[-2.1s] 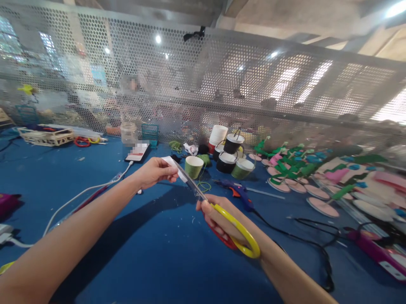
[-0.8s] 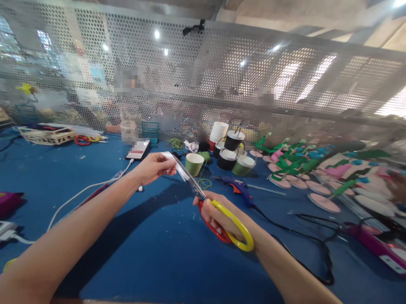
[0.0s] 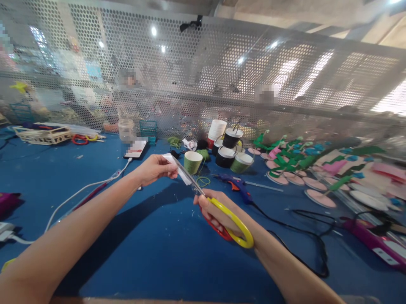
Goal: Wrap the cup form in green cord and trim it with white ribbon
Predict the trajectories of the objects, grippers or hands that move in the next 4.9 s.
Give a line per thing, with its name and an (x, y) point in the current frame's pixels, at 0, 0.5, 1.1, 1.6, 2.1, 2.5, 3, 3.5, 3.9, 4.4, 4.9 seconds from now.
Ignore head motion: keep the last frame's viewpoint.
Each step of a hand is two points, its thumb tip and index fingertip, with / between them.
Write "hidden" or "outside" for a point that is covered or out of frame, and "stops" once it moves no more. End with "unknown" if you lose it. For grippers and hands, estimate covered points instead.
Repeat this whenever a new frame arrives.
left hand: (181, 169)/(177, 171) (178, 164)/(179, 153) (176, 157)/(170, 157) (176, 159)/(173, 158) (177, 163)/(171, 164) (178, 165)/(173, 166) (179, 168)/(174, 169) (178, 170)/(176, 168) (179, 167)/(177, 161) (176, 157)/(171, 159) (178, 156)/(174, 159)

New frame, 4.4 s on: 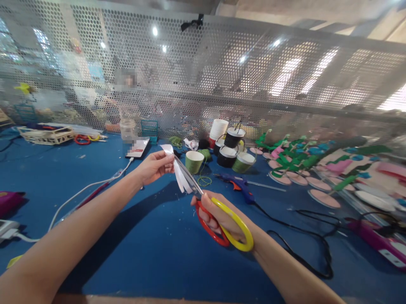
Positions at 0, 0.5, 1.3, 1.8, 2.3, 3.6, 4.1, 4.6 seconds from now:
left hand: (177, 157)/(172, 159) (179, 155)/(175, 158) (176, 160)/(175, 156) (176, 159)/(173, 159) (176, 160)/(172, 162) (179, 165)/(172, 167) (181, 168)/(175, 169) (181, 165)/(176, 163)
right hand: (199, 190)/(195, 205) (196, 191)/(195, 205) (192, 196)/(194, 204) (192, 196)/(190, 202) (191, 198)/(191, 203) (194, 192)/(193, 207) stops

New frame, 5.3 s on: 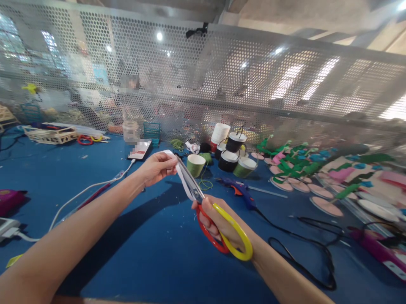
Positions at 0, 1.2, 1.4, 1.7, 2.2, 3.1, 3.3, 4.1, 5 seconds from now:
left hand: (182, 161)/(177, 163) (184, 170)/(180, 170) (184, 171)/(180, 171) (185, 168)/(184, 162) (184, 159)/(185, 157) (183, 162)/(179, 164) (183, 163)/(179, 165) (183, 168)/(178, 171) (184, 168)/(180, 168)
right hand: (198, 195)/(195, 209) (194, 203)/(199, 206) (195, 203)/(201, 208) (202, 193)/(199, 207) (203, 193)/(195, 208) (205, 194)/(196, 206) (201, 198)/(197, 208) (194, 201)/(196, 207) (199, 195)/(197, 209)

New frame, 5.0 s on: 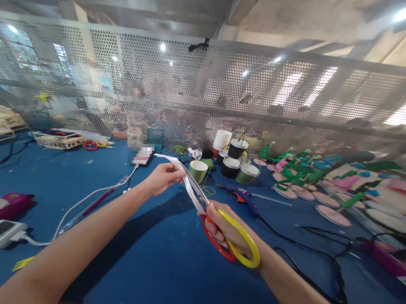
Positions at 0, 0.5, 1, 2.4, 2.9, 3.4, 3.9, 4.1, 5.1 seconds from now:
left hand: (188, 174)/(184, 174) (186, 171)/(181, 172) (185, 167)/(183, 167) (185, 169)/(182, 170) (185, 171)/(181, 174) (185, 172)/(182, 175) (185, 171)/(181, 170) (182, 168)/(183, 169) (183, 164)/(181, 164)

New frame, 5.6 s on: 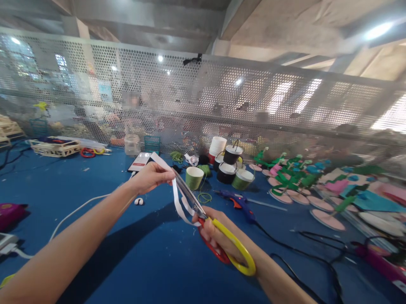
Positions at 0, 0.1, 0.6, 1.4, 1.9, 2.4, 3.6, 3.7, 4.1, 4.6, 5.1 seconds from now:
white ribbon: (174, 185) (175, 185) (175, 186) (179, 186) (182, 187) (180, 185) (180, 189) stops
left hand: (178, 178)/(175, 177) (178, 179)/(175, 179) (178, 181)/(174, 179) (181, 183)/(178, 181) (183, 179)/(179, 177) (181, 171)/(177, 175) (182, 179)/(176, 180) (182, 179)/(177, 180) (184, 184)/(179, 186) (184, 185)/(180, 185) (177, 175)/(179, 170)
right hand: (200, 217)/(195, 222) (199, 213)/(197, 223) (197, 213)/(197, 225) (196, 210)/(198, 224) (199, 208)/(198, 223) (201, 207)/(197, 221) (200, 212)/(199, 224) (201, 212)/(199, 225) (201, 212)/(198, 223) stops

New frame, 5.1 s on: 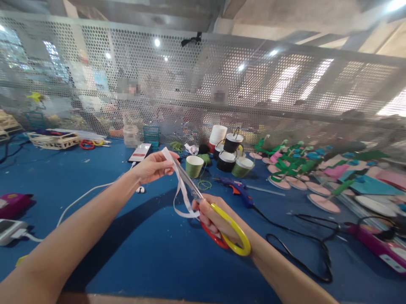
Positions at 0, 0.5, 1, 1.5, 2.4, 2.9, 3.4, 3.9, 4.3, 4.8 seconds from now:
scissors with red and yellow handles: (206, 204) (205, 204) (206, 204) (206, 203) (205, 203) (205, 202) (188, 222) stops
white ribbon: (179, 178) (179, 179) (181, 181) (183, 185) (184, 188) (187, 193) (160, 156) (166, 127) (167, 135) (168, 143)
left hand: (175, 163)/(177, 159) (177, 162)/(170, 165) (178, 165)/(174, 168) (183, 171)/(176, 174) (185, 177)/(179, 178) (187, 184)/(182, 183) (152, 143)/(148, 146) (158, 119)/(158, 121) unknown
right hand: (196, 196)/(196, 210) (200, 201)/(194, 207) (195, 198)/(198, 209) (194, 199)/(197, 209) (191, 201)/(196, 207) (194, 194)/(195, 207) (186, 240)/(184, 219) (197, 235)/(183, 215) (195, 228)/(186, 220) (203, 199)/(197, 201)

